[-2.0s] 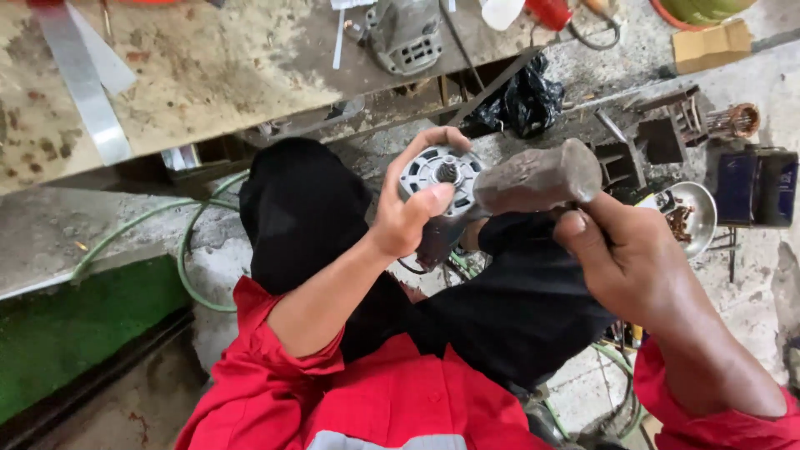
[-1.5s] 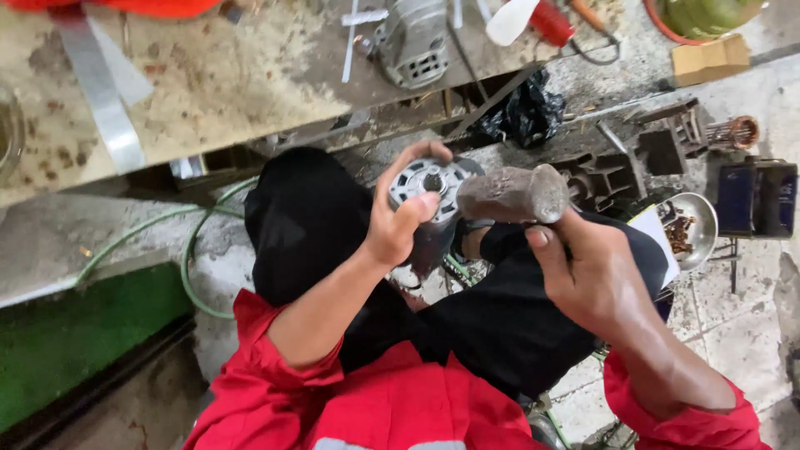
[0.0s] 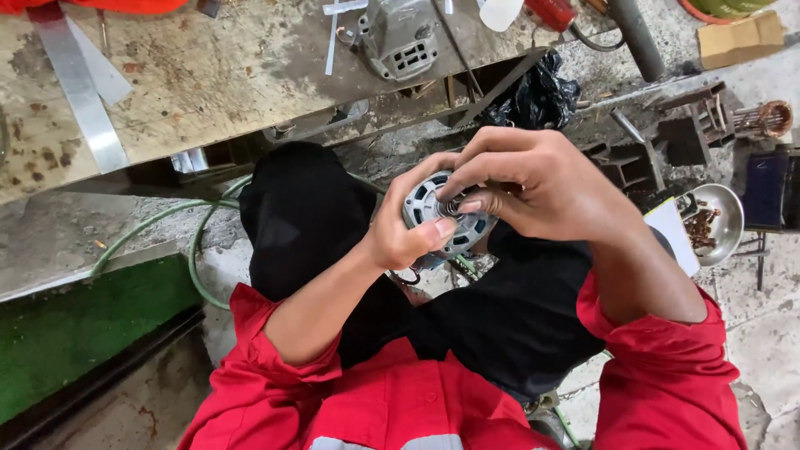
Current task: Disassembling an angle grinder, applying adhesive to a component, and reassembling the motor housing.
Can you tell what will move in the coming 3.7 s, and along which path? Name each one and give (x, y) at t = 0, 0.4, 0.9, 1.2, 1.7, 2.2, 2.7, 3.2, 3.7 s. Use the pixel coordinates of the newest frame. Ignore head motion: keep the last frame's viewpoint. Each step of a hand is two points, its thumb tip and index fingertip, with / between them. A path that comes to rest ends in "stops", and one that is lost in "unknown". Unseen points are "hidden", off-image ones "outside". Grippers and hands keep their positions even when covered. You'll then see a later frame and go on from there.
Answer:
teal grinder motor housing: (435, 244) (434, 244) (453, 215) (449, 231) (450, 262) (444, 273) (444, 228) (448, 216) (434, 258)
armature with fan and bearing plate: (448, 212) (446, 208) (473, 189) (490, 222) (489, 261) (486, 275) (617, 219) (627, 157) (624, 120)
left hand: (449, 220)/(472, 167) (455, 216)/(469, 164) (495, 228)/(441, 103) (486, 281)/(473, 114) (472, 304)/(504, 162) (449, 309)/(502, 196) (453, 271)/(489, 132) (475, 249)/(452, 133) (393, 240)/(451, 206)
right hand: (459, 201)/(447, 194) (445, 193)/(477, 187) (434, 212)/(461, 142) (469, 273)/(451, 184) (484, 316)/(460, 218) (478, 312)/(465, 230) (637, 276)/(665, 159) (689, 202)/(665, 91) (687, 152)/(626, 90)

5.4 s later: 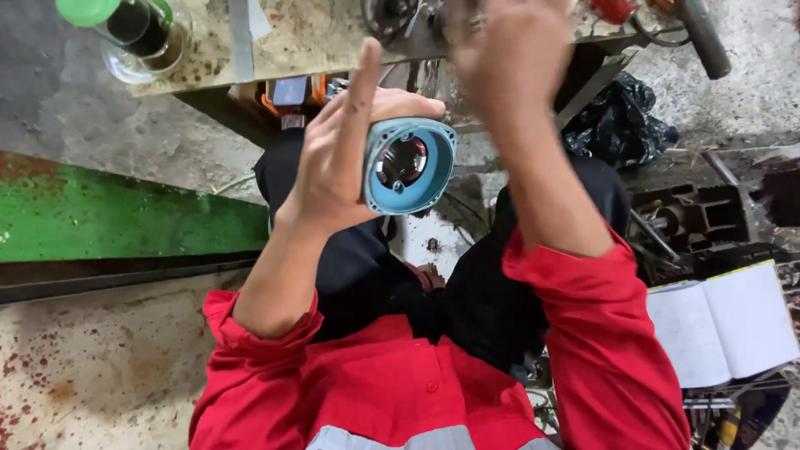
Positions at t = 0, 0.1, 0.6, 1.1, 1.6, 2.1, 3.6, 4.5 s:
teal grinder motor housing: (408, 165) (404, 168) (455, 196) (491, 209) (478, 206) (463, 209) (465, 209) (472, 213)
long thin metal rod: hidden hidden (674, 129) (556, 296) (504, 243) (492, 227) (517, 232) (495, 235)
left hand: (446, 152)/(365, 57) (441, 157)/(365, 65) (478, 177)/(442, 104) (499, 201)/(497, 145) (490, 194)/(486, 148) (488, 220)/(476, 167) (486, 203)/(480, 184) (494, 213)/(483, 183)
right hand: outside/(516, 40) (507, 26)/(563, 6) (677, 160)/(695, 156) (581, 332)/(607, 337) (498, 269)/(512, 258) (491, 252)/(491, 233) (570, 280)/(529, 262) (520, 266)/(496, 249)

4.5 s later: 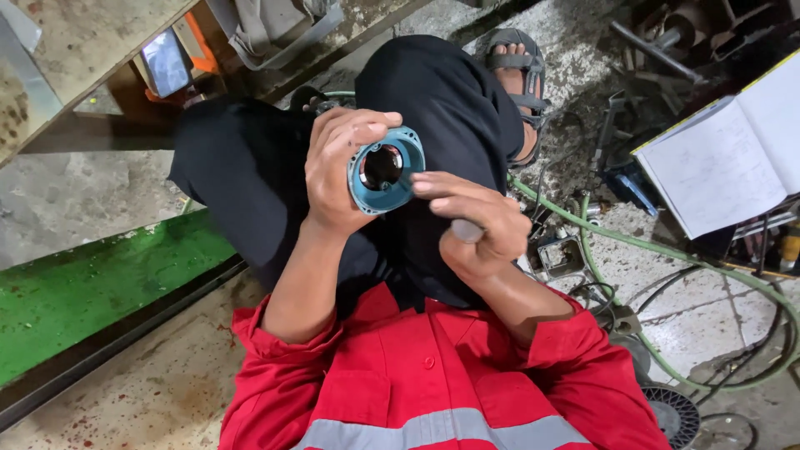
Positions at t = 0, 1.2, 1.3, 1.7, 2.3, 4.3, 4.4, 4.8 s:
teal grinder motor housing: (385, 170) (345, 198) (342, 202) (287, 230) (225, 237) hidden hidden outside
long thin metal rod: (419, 191) (541, 227) (543, 224) (545, 221) (548, 234) (545, 169) (550, 149) (536, 112)
small rubber bearing cup: hidden (416, 208) (420, 205) (422, 216) hidden (403, 174) (405, 150) (355, 65)
left hand: (414, 157)/(383, 126) (364, 217)/(280, 135) (347, 199)/(266, 141) (297, 225)/(97, 204) (31, 438)/(258, 271) unknown
right hand: (458, 223)/(429, 203) (719, 281)/(673, 246) (724, 278)/(673, 242) (732, 256)/(678, 221) (723, 251)/(679, 223) (746, 166)/(680, 150) (752, 150)/(680, 133) (716, 137)/(652, 115)

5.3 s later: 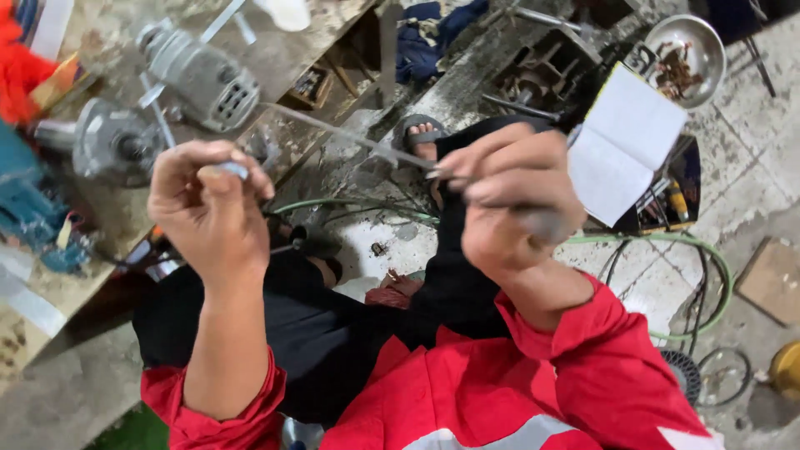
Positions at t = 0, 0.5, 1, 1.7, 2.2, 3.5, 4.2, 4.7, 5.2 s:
small rubber bearing cup: (230, 171) (279, 134) (260, 129) (235, 122) (248, 127) (288, 149) (265, 140) (260, 141) (253, 126)
left hand: (223, 163)/(229, 158) (278, 139)/(271, 117) (300, 147)/(292, 145) (221, 129)/(214, 141) (233, 140)/(234, 165) (276, 172)/(263, 135) (265, 168)/(239, 133) (262, 167)/(247, 149) (257, 160)/(237, 139)
right hand: (536, 208)/(473, 193) (622, 154)/(601, 149) (276, 161)/(227, 141) (272, 71)/(227, 41) (258, 138)/(231, 102) (307, 162)/(296, 117) (277, 134)/(271, 119) (269, 153)/(266, 118) (266, 144)/(253, 106)

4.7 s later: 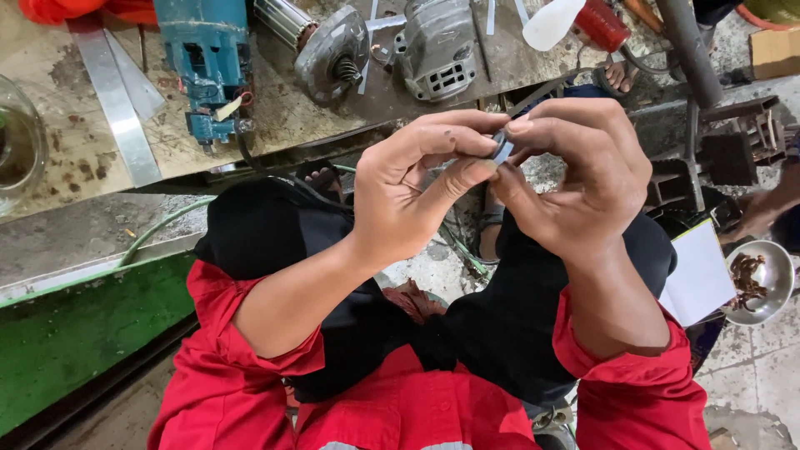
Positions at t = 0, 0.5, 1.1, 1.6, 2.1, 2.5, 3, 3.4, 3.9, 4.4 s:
small rubber bearing cup: (500, 146) (499, 128) (493, 125) (486, 124) (488, 127) (484, 131) (458, 140) (460, 148) (475, 156) (478, 146)
narrow silver tape strip: (491, 16) (491, 16) (491, 16) (491, 16) (491, 16) (491, 16) (491, 16) (491, 16) (499, 67) (504, 76)
left hand: (488, 171)/(488, 148) (485, 162)/(480, 131) (474, 148)/(467, 119) (474, 139)/(491, 96) (461, 134)/(483, 107) (473, 149)/(477, 109) (460, 162)/(456, 128) (463, 171)/(464, 135) (467, 169)/(467, 136) (467, 153)/(475, 128)
right hand: (490, 158)/(520, 130) (485, 145)/(511, 111) (484, 135)/(508, 104) (481, 140)/(502, 104) (498, 142)/(503, 117) (487, 140)/(493, 124) (503, 120)/(499, 100) (506, 66)/(488, 23) (499, 90)/(500, 74) (500, 95)/(510, 57)

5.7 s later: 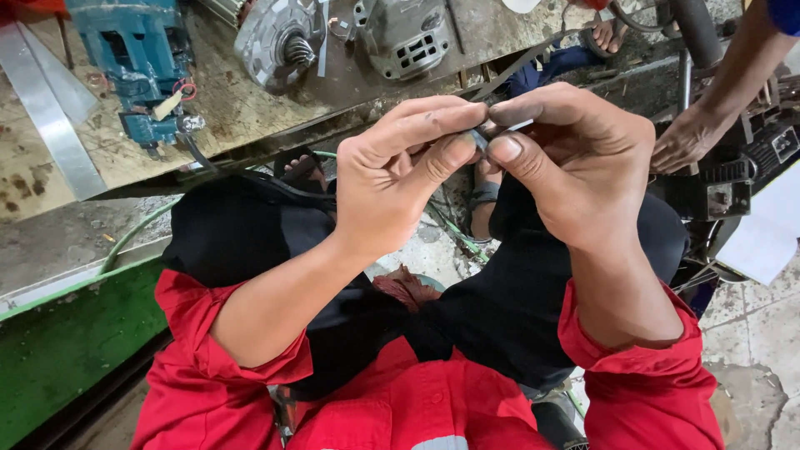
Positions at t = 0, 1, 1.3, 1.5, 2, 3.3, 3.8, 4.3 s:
small rubber bearing cup: (479, 140) (486, 145) (486, 148) (485, 151) (485, 165) (483, 143) stops
narrow silver tape strip: (516, 126) (491, 142) (507, 141) (508, 143) (510, 148) (492, 140) (506, 141) (492, 147)
left hand: (468, 154)/(473, 115) (477, 160)/(482, 119) (481, 169)/(482, 122) (479, 168)/(483, 126) (484, 174)/(485, 140) (477, 169)/(479, 128) (474, 164)/(475, 129) (484, 173)/(488, 120)
right hand: (496, 143)/(501, 116) (504, 157)/(507, 132) (504, 154)/(509, 128) (501, 156)/(510, 129) (498, 165)/(519, 124) (499, 151)/(518, 132) (491, 156)/(522, 112) (498, 159)/(536, 113)

